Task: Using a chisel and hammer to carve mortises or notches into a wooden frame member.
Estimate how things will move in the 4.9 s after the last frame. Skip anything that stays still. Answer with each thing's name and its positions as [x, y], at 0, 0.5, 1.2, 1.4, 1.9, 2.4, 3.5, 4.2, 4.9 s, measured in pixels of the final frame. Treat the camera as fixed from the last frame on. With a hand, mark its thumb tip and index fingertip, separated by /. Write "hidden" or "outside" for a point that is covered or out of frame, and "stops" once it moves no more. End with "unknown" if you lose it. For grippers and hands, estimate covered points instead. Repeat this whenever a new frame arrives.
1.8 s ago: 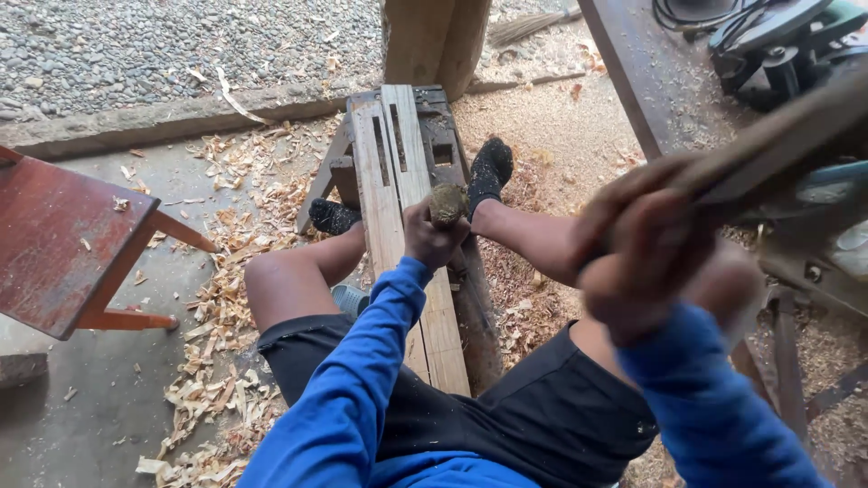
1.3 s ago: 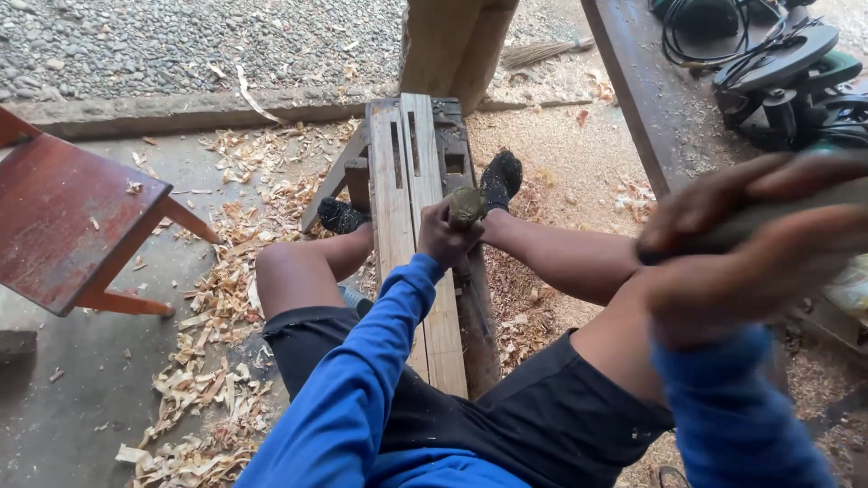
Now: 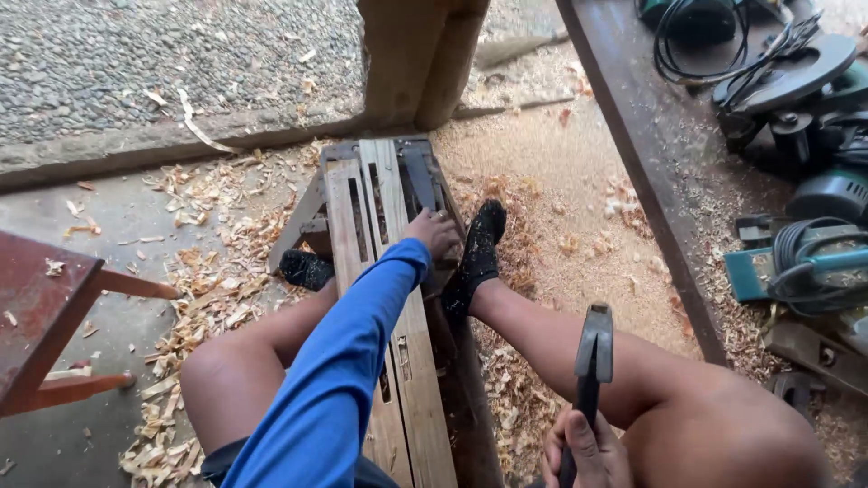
claw hammer with black handle: [587, 393] [574, 369] [567, 366] [570, 370] [530, 376] [524, 372] [495, 347] [660, 277] [434, 314]
narrow chisel with wooden handle: [441, 329] [441, 329] [444, 341] [444, 334] [325, 274] [356, 266] [358, 316] [385, 325] [386, 320]
left hand: [446, 250]/[455, 240] [441, 327]/[444, 278] [457, 354]/[440, 314] [457, 365]/[456, 323] [379, 272]/[362, 231] [427, 261]/[403, 238] [435, 310]/[411, 288] [441, 306]/[425, 302] [438, 302]/[428, 282]
right hand: [578, 417]/[559, 433] [573, 397]/[548, 412] [567, 388]/[538, 403] [572, 392]/[542, 408] [539, 395]/[515, 415] [525, 391]/[506, 413] [496, 370]/[483, 390] [587, 331]/[582, 253] [431, 349]/[440, 317]

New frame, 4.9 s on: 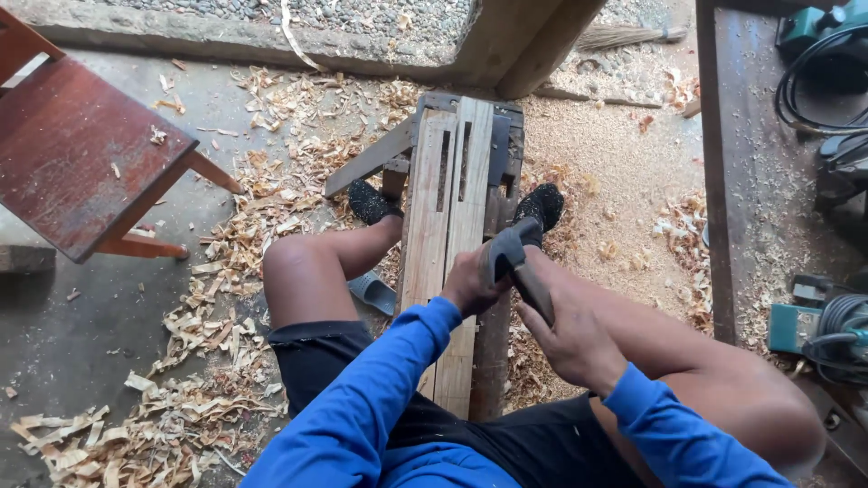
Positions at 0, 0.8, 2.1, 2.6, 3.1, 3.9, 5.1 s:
claw hammer with black handle: [529, 282] [576, 283] [780, 188] [659, 92] [570, 245] [589, 320] [516, 210]
narrow chisel with wooden handle: [486, 274] [486, 251] [479, 251] [473, 235] [489, 338] [482, 272] [467, 243]
left hand: [514, 272]/[508, 250] [513, 251]/[501, 244] [503, 248]/[492, 236] [498, 215]/[489, 206] [521, 327]/[505, 319] [515, 266]/[498, 263] [499, 214]/[492, 210]
right hand: [521, 313]/[529, 286] [570, 305]/[561, 322] [659, 248]/[631, 234] [605, 149]/[598, 162] [563, 271]/[567, 297] [586, 341]/[569, 355] [516, 218]/[543, 223]

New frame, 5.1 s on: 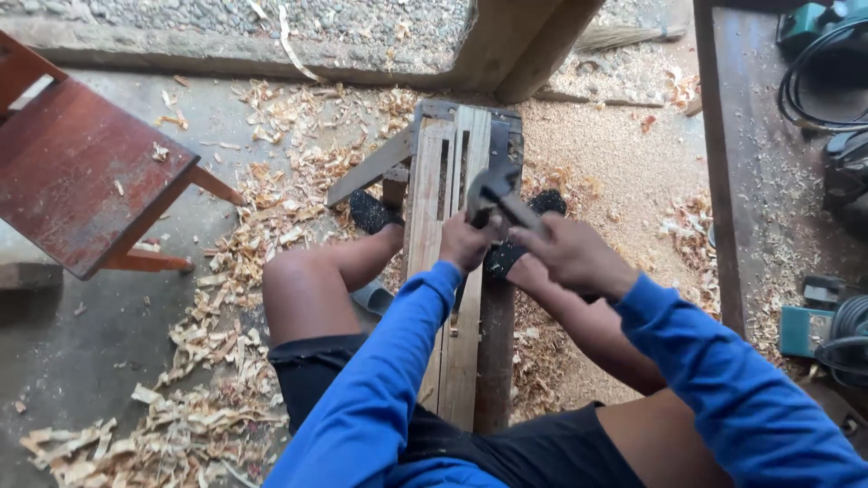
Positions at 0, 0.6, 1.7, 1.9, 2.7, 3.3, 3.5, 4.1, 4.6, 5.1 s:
claw hammer with black handle: [519, 214] [564, 121] [595, 334] [589, 332] [676, 216] [753, 83] [515, 208] [523, 190] [526, 169] [559, 120]
narrow chisel with wooden handle: [469, 244] [472, 232] [486, 256] [489, 263] [490, 256] [473, 236] stops
left hand: [502, 215]/[495, 210] [496, 209]/[485, 212] [520, 252]/[504, 256] [522, 262]/[506, 261] [519, 259]/[506, 240] [504, 215]/[494, 206] [499, 206]/[491, 201] [499, 214]/[490, 213] [505, 221]/[497, 220] [503, 221]/[495, 215]
right hand: [519, 223]/[547, 227] [550, 149]/[555, 174] [593, 346]/[576, 361] [586, 346]/[570, 360] [646, 295]/[646, 275] [706, 111]/[679, 134] [526, 206]/[542, 205] [525, 202]/[544, 220] [530, 190]/[551, 212] [558, 143]/[574, 171]

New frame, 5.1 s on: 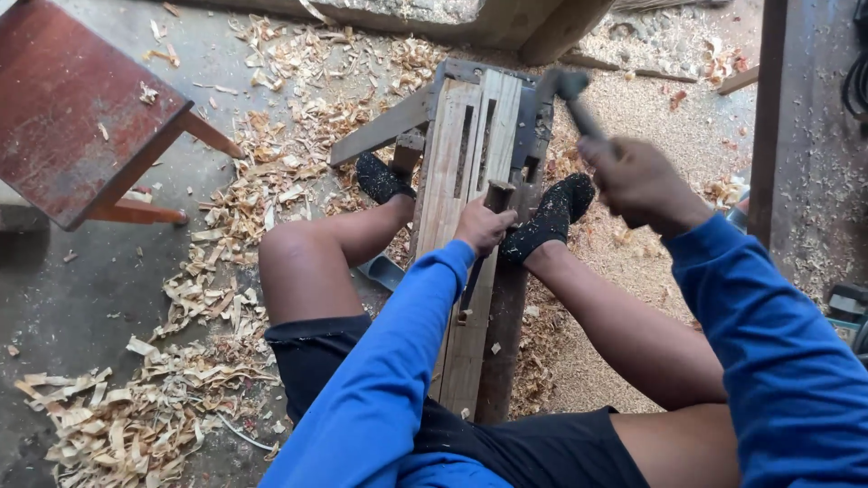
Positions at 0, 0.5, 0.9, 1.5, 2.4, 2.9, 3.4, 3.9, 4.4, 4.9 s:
claw hammer with black handle: [586, 122] [561, 238] [625, 351] [607, 375] [598, 377] [606, 374] [576, 334] [564, 341] [620, 400] [642, 401]
narrow chisel with wooden handle: [486, 233] [511, 278] [477, 293] [493, 275] [509, 297] [525, 310] [510, 288] [507, 292] [506, 408] [509, 238]
left hand: [514, 220]/[506, 213] [528, 303]/[535, 287] [491, 349]/[527, 322] [539, 279]/[517, 276] [554, 307]/[528, 303] [566, 321]/[543, 311] [548, 301]/[541, 286] [543, 283]/[539, 265] [529, 454]/[533, 448] [569, 305]/[566, 292]
right hand: [584, 147]/[597, 177] [557, 260]/[571, 289] [611, 365]/[597, 376] [585, 393]/[576, 401] [578, 395]/[568, 399] [597, 397]/[578, 400] [574, 367]/[588, 359] [556, 374]/[573, 366] [609, 425]/[582, 424] [631, 422]/[595, 417]

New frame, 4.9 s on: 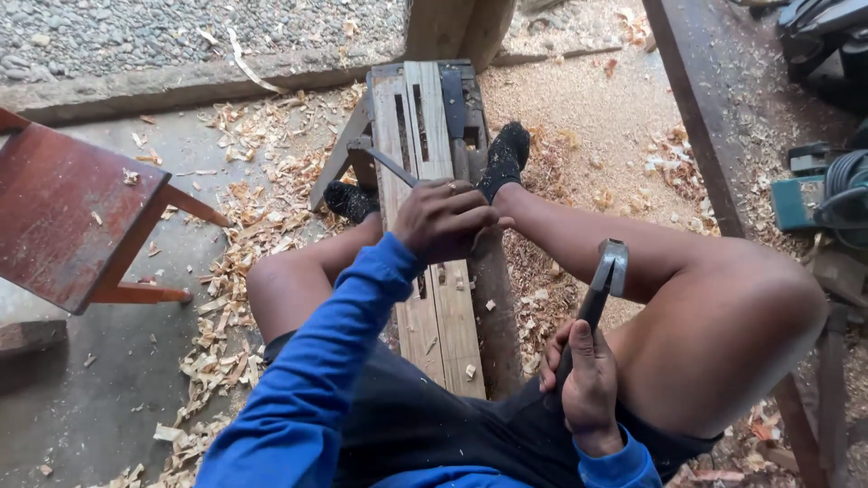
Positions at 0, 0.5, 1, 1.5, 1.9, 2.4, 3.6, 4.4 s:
claw hammer with black handle: [591, 308] [583, 310] [587, 309] [592, 306] [592, 306] [585, 312] [578, 322] [574, 326]
narrow chisel with wooden handle: [431, 197] [418, 233] [412, 261] [446, 188] [411, 266] [456, 265] [466, 331] [465, 332]
left hand: [500, 240]/[491, 228] [449, 266]/[451, 253] [449, 280]/[450, 268] [463, 208]/[465, 195] [455, 291]/[450, 273] [488, 323]/[509, 311] [497, 391]/[484, 371] [494, 377]/[485, 364]
right hand: [586, 327]/[560, 338] [579, 328]/[553, 340] [584, 325]/[556, 338] [594, 316]/[562, 331] [597, 316]/[563, 331] [586, 322]/[559, 340] [580, 331]/[552, 346] [560, 358]/[554, 352]

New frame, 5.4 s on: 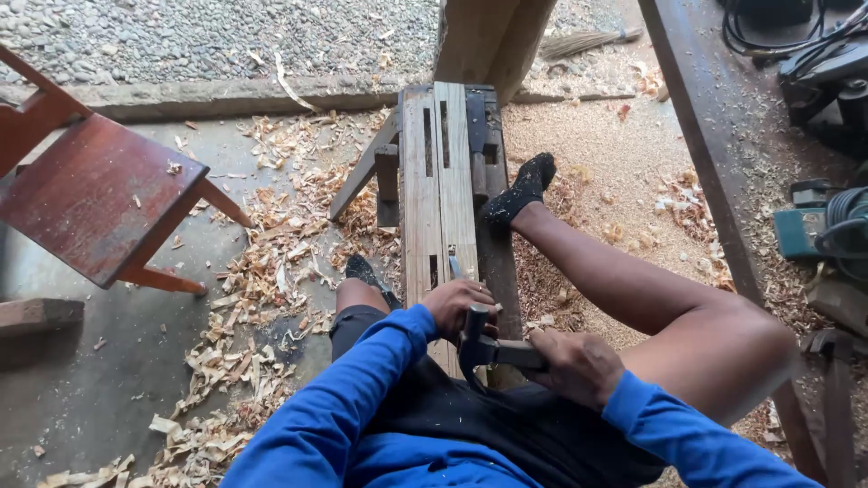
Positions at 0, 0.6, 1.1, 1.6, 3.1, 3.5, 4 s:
claw hammer with black handle: [515, 355] [539, 464] [566, 307] [579, 292] [566, 295] [565, 295] [734, 183]
narrow chisel with wooden handle: [464, 296] [465, 307] [439, 191] [454, 185] [466, 208] [471, 207] [479, 212]
left hand: [483, 334]/[490, 319] [474, 337]/[489, 325] [461, 173]/[460, 177] [486, 178]/[474, 182] [497, 199]/[484, 194] [500, 203]/[487, 197] [498, 213]/[491, 191]
right hand: [532, 386]/[534, 351] [538, 423]/[538, 394] [547, 339]/[554, 327] [565, 305]/[563, 314] [550, 307]/[552, 313] [549, 306]/[550, 316] [744, 178]/[684, 176]

